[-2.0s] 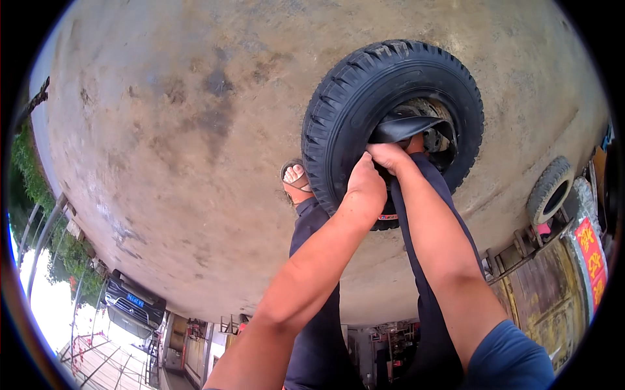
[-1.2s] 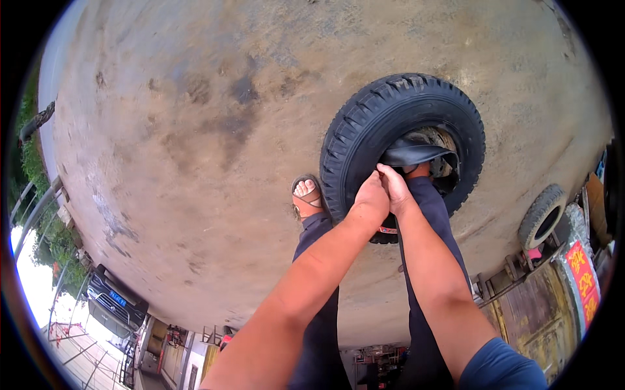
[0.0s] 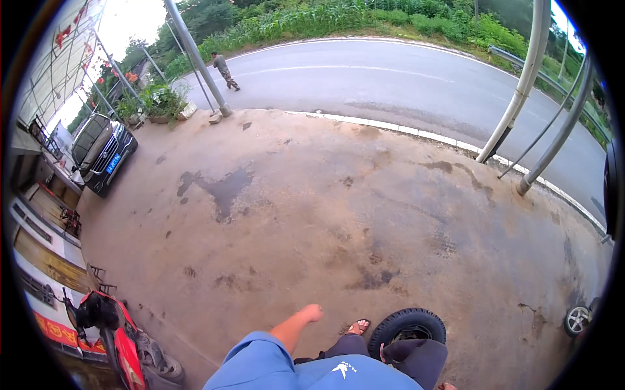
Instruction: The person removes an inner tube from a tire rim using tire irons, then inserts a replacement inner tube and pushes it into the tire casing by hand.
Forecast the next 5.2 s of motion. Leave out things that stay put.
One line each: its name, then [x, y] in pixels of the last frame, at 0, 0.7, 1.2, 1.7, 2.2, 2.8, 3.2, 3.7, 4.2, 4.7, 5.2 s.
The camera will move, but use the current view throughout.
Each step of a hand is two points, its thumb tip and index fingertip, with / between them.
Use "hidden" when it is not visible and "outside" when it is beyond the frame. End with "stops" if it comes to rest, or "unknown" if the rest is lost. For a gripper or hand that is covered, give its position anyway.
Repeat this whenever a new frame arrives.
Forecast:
left hand: [322, 314]/[320, 312] [395, 301]/[390, 299] [430, 304]/[428, 301] [416, 323]/[416, 324] [412, 322]/[411, 322] [413, 325]/[411, 322] [414, 325]/[413, 321] [412, 327]/[412, 323] [414, 324]/[414, 321] [412, 326]/[411, 323] [408, 328]/[406, 327]
right hand: [445, 381]/[443, 382] [458, 382]/[452, 379] [430, 346]/[422, 342] [412, 332]/[409, 331] [414, 329]/[409, 328] [412, 320]/[407, 316] [410, 350]/[411, 348] [420, 350]/[422, 348] [413, 357]/[416, 357] [419, 348]/[417, 341] [413, 345]/[419, 336]

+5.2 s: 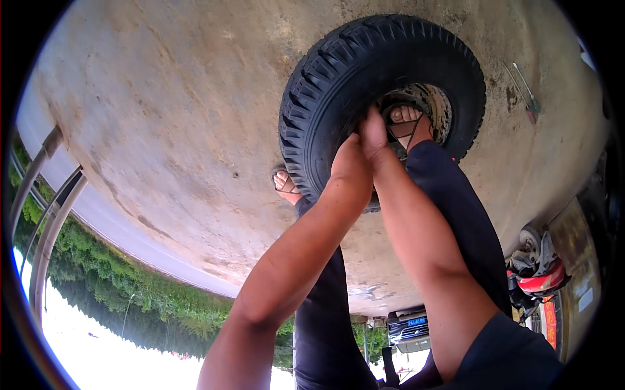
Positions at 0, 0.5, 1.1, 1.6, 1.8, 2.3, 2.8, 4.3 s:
long red-handled screwdriver: [522, 96] [522, 96] [522, 96] [522, 96] [522, 96] [522, 96] [522, 96] [459, 208]
long green-handled screwdriver: [528, 89] [528, 89] [528, 89] [528, 89] [528, 89] [528, 89] [528, 89] [289, 146]
left hand: [357, 175]/[354, 166] [340, 169]/[334, 165] [338, 159]/[337, 149] [337, 168]/[334, 159] [326, 170]/[327, 159] [287, 168]/[286, 153] [243, 271]/[247, 267] [343, 197]/[337, 199]
right hand: [377, 93]/[344, 89] [331, 119]/[314, 132] [336, 110]/[330, 118] [347, 107]/[323, 120] [345, 106]/[336, 113] [558, 216]/[553, 209] [527, 151]/[532, 137] [453, 254]/[453, 239]

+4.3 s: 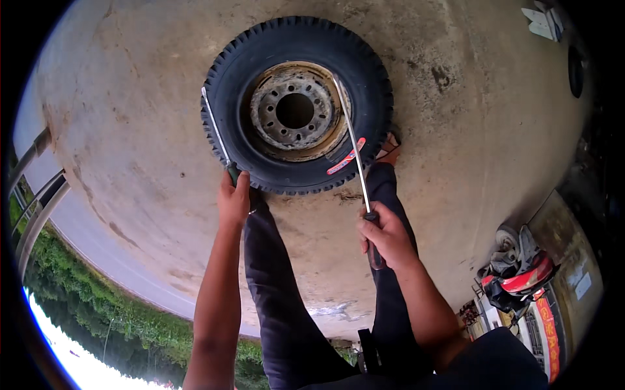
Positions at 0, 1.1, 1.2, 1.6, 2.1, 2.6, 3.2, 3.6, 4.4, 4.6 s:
long red-handled screwdriver: [359, 174] [328, 148] [324, 146] [322, 134] [308, 142] [202, 176] [210, 182] [230, 181] [216, 222] [250, 240]
long green-handled screwdriver: [220, 141] [437, 94] stops
left hand: [249, 174]/[246, 177] [278, 183]/[273, 158] [277, 183]/[272, 158] [279, 189]/[268, 164] [278, 186]/[271, 161] [262, 174]/[262, 158] [157, 272]/[160, 273] [157, 260]/[158, 255] [235, 192]/[222, 184] [260, 200]/[254, 178]
right hand: [362, 225]/[363, 210] [371, 182]/[364, 157] [365, 179]/[357, 154] [353, 151]/[344, 138] [335, 164]/[329, 151] [175, 230]/[174, 222] [185, 211]/[201, 187] [213, 207]/[234, 189] [207, 278]/[216, 263] [225, 313]/[256, 282]

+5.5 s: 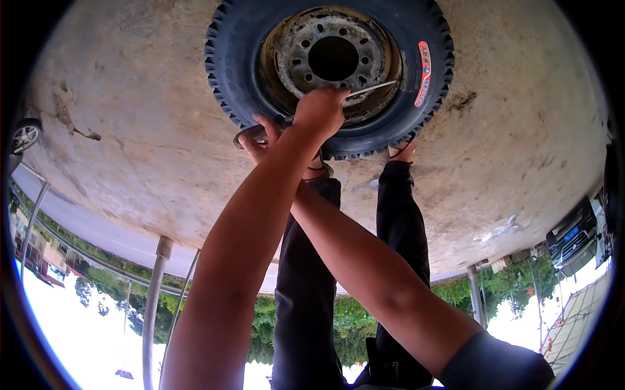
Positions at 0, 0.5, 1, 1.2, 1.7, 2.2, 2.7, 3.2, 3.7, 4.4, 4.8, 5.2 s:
long red-handled screwdriver: [317, 107] [312, 86] [422, 160] [450, 160] [458, 143] [422, 164] [519, 334] [574, 292] [331, 203] [336, 96] [331, 119] [241, 119]
left hand: [341, 102]/[347, 93] [357, 86]/[357, 87] [427, 158]/[412, 144] [459, 156]/[446, 145] [467, 138]/[456, 143] [425, 173]/[422, 174] [157, 259]/[157, 255] [190, 368]/[203, 328] [296, 189]/[299, 187] [292, 57]/[304, 60] [283, 55]/[295, 59] [263, 109]/[261, 124]
right hand: [239, 139]/[252, 119] [246, 83]/[257, 80] [447, 226]/[445, 216] [492, 214]/[485, 207] [506, 188]/[498, 183] [423, 180]/[419, 182] [501, 353]/[497, 338] [550, 328]/[541, 318] [353, 321]/[372, 299] [384, 147]/[387, 140] [371, 147]/[331, 153] [223, 138]/[213, 144]

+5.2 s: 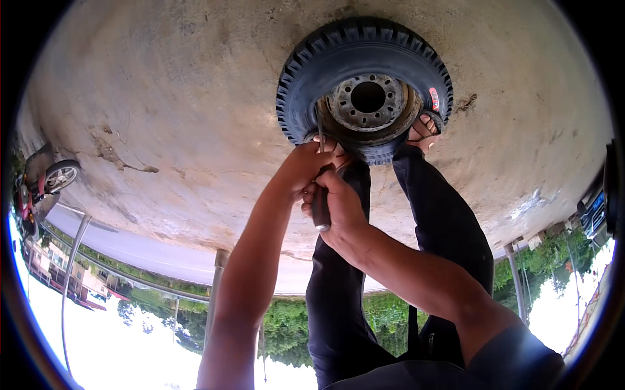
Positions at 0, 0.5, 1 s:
long red-handled screwdriver: [321, 161] [254, 135] [292, 167]
left hand: [330, 151]/[331, 161] [247, 153]/[245, 152] [305, 155]/[294, 157]
right hand: [318, 175]/[311, 179] [224, 147]/[216, 157] [285, 164]/[281, 167]

